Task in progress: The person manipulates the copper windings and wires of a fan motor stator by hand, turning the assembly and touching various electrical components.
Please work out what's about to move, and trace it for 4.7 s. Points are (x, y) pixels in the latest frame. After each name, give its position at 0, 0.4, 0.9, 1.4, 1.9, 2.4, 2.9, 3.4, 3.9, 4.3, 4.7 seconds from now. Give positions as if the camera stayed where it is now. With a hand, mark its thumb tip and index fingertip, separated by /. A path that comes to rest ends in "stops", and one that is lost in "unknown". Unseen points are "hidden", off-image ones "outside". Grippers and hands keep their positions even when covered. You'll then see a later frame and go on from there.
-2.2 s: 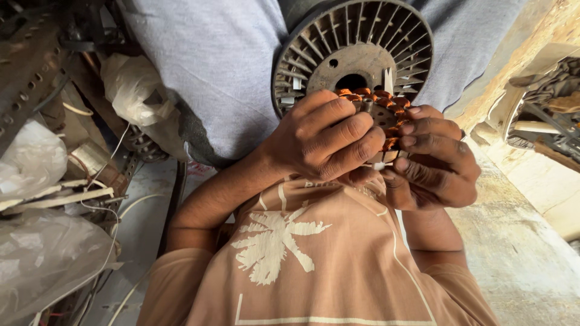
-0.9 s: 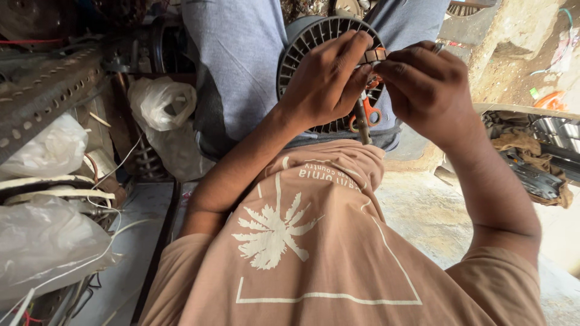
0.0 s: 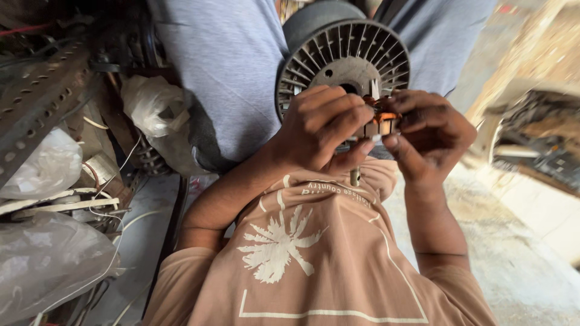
fan stator with copper windings and shaft: (367, 120) (365, 105) (364, 110) (372, 123) (372, 117) (360, 114) (386, 128) (378, 122) (362, 122) (366, 107) (370, 87)
small white insulation piece: hidden hidden hidden hidden hidden (306, 134) (368, 141) (373, 140) (388, 136) (449, 110) (397, 105)
left hand: (373, 141)/(366, 114) (371, 138)/(365, 117) (368, 146)/(365, 118) (295, 121)/(289, 114) (302, 126)/(309, 118) (299, 126)/(300, 115) (367, 133)/(365, 130) (370, 144)/(367, 130) (357, 151)/(354, 123) (382, 131)/(372, 97) (378, 114)/(369, 80)
right hand: (389, 137)/(404, 128) (386, 143)/(402, 140) (385, 147)/(410, 138) (415, 142)/(427, 104) (414, 152)/(433, 113) (380, 122)/(417, 75) (393, 134)/(426, 104) (376, 142)/(385, 149) (392, 139)/(397, 130) (440, 104)/(455, 106) (410, 99)/(416, 104)

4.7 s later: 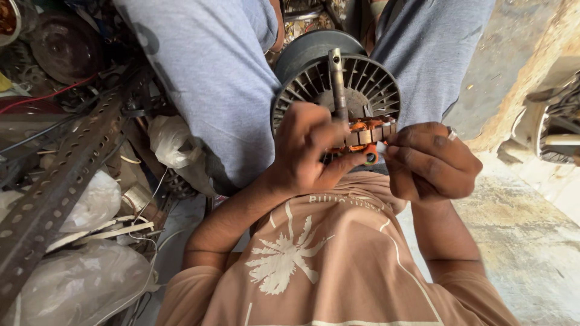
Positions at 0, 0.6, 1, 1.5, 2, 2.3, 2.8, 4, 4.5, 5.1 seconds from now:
fan stator with copper windings and shaft: (352, 134) (355, 124) (359, 126) (359, 130) (361, 124) (361, 122) (350, 103) (357, 149) stops
small white insulation piece: (382, 147) (376, 141) (376, 140) (374, 141) (370, 143) (377, 144) (371, 133) hidden hidden hidden
left hand: (364, 156)/(348, 131) (358, 157)/(365, 147) (356, 155)/(366, 148) (355, 152)/(367, 146) (361, 140)/(363, 92) (369, 149)/(361, 91) (370, 147)/(359, 115) (312, 167)/(309, 164) (317, 187)/(313, 183) (347, 192)/(338, 184)
right hand: (393, 141)/(399, 145) (395, 142)/(391, 138) (388, 137)/(392, 135) (378, 142)/(385, 138) (381, 148)/(377, 139) (382, 148)/(390, 131) (381, 135)/(385, 128) (424, 163)/(435, 148) (383, 202)/(388, 194) (372, 178)/(380, 184)

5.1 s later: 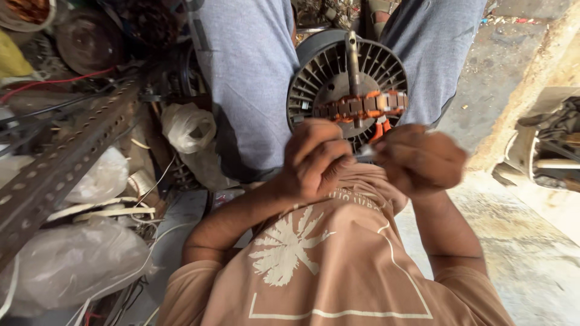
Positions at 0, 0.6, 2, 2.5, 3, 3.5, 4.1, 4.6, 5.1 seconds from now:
fan stator with copper windings and shaft: (359, 106) (356, 103) (358, 107) (354, 107) (343, 107) (343, 102) (336, 92) (341, 120) (373, 107)
small white insulation piece: (365, 153) (364, 122) (364, 117) (356, 117) (352, 121) (354, 124) hidden hidden hidden
left hand: (354, 154)/(346, 146) (354, 137)/(359, 123) (358, 137)/(361, 122) (354, 132)/(357, 113) (345, 121)/(345, 66) (351, 128)/(339, 75) (344, 102)/(331, 80) (335, 134)/(322, 100) (304, 131)/(302, 126)
right hand: (380, 141)/(387, 146) (371, 115)/(372, 116) (369, 112)/(368, 111) (361, 115)/(360, 114) (358, 118)/(355, 113) (361, 121)/(375, 105) (353, 121)/(373, 112) (349, 135)/(370, 111) (432, 176)/(444, 142)

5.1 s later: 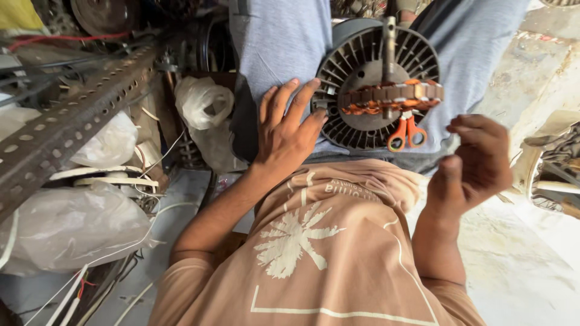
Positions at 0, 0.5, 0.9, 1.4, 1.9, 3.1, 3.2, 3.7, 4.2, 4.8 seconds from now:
left hand: (321, 117)/(319, 110) (321, 114)/(321, 110) (323, 117)/(323, 109) (322, 114)/(320, 109) (314, 114)/(311, 109) (321, 121)/(318, 112) (321, 120)/(318, 110) (324, 120)/(321, 111) (326, 114)/(322, 110) (329, 125)/(327, 116)
right hand: (452, 161)/(464, 131) (423, 163)/(427, 149) (376, 163)/(384, 158) (374, 159)/(380, 153) (324, 155)/(332, 115) (328, 139)/(328, 115) (331, 140)/(333, 114) (329, 145)/(331, 117) (328, 144)/(329, 114) (336, 143)/(342, 129)

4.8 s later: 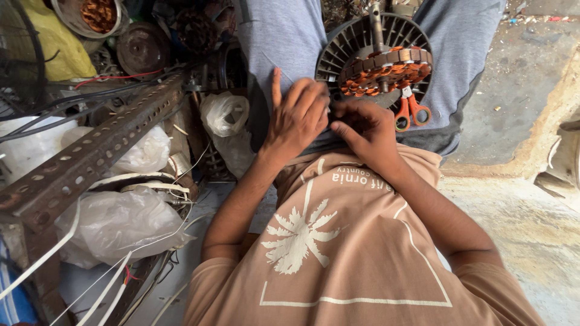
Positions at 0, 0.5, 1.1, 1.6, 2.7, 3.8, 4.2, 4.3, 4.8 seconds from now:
fan stator with copper windings and shaft: (385, 71) (385, 71) (370, 81) (362, 77) (369, 77) stops
small white insulation piece: hidden (358, 128) (376, 74) (375, 76) (378, 65) hidden hidden hidden hidden
left hand: (327, 110)/(324, 102) (344, 133)/(347, 123) (357, 84)/(347, 39) (354, 73)/(353, 43) (366, 73)/(358, 58) (371, 73)/(358, 66) (349, 68)/(342, 58) (322, 74)/(315, 65) (323, 93)/(320, 90)
right hand: (334, 124)/(338, 111) (345, 133)/(350, 123) (382, 69)/(387, 74) (382, 72)/(385, 72) (381, 67)/(380, 57) (372, 63)/(398, 68) (393, 68)/(423, 50) (415, 68)/(444, 43) (438, 110)/(442, 103)

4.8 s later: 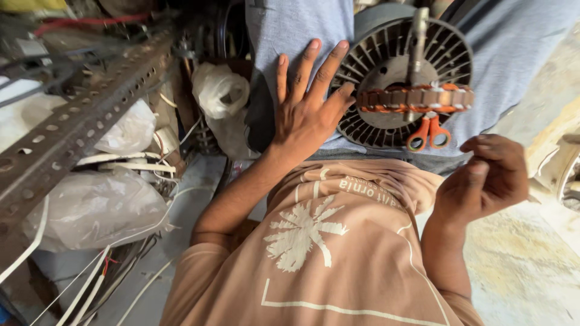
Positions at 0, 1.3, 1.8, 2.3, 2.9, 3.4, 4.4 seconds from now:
fan stator with copper windings and shaft: (414, 98) (414, 98) (397, 100) (401, 103) (399, 104) (397, 103) (394, 115)
small white insulation piece: hidden (404, 147) (422, 115) (417, 118) (411, 115) (406, 113) (398, 128)
left hand: (349, 99)/(346, 94) (382, 131)/(370, 106) (397, 112)/(397, 79) (398, 113)/(395, 88) (396, 115)/(384, 95) (395, 117)/(384, 96) (385, 131)/(377, 108)
right hand: (482, 162)/(486, 150) (412, 141)/(419, 149) (431, 108)/(434, 115) (429, 111)/(431, 117) (421, 114)/(425, 113) (412, 112)/(417, 108) (400, 139)/(415, 123)

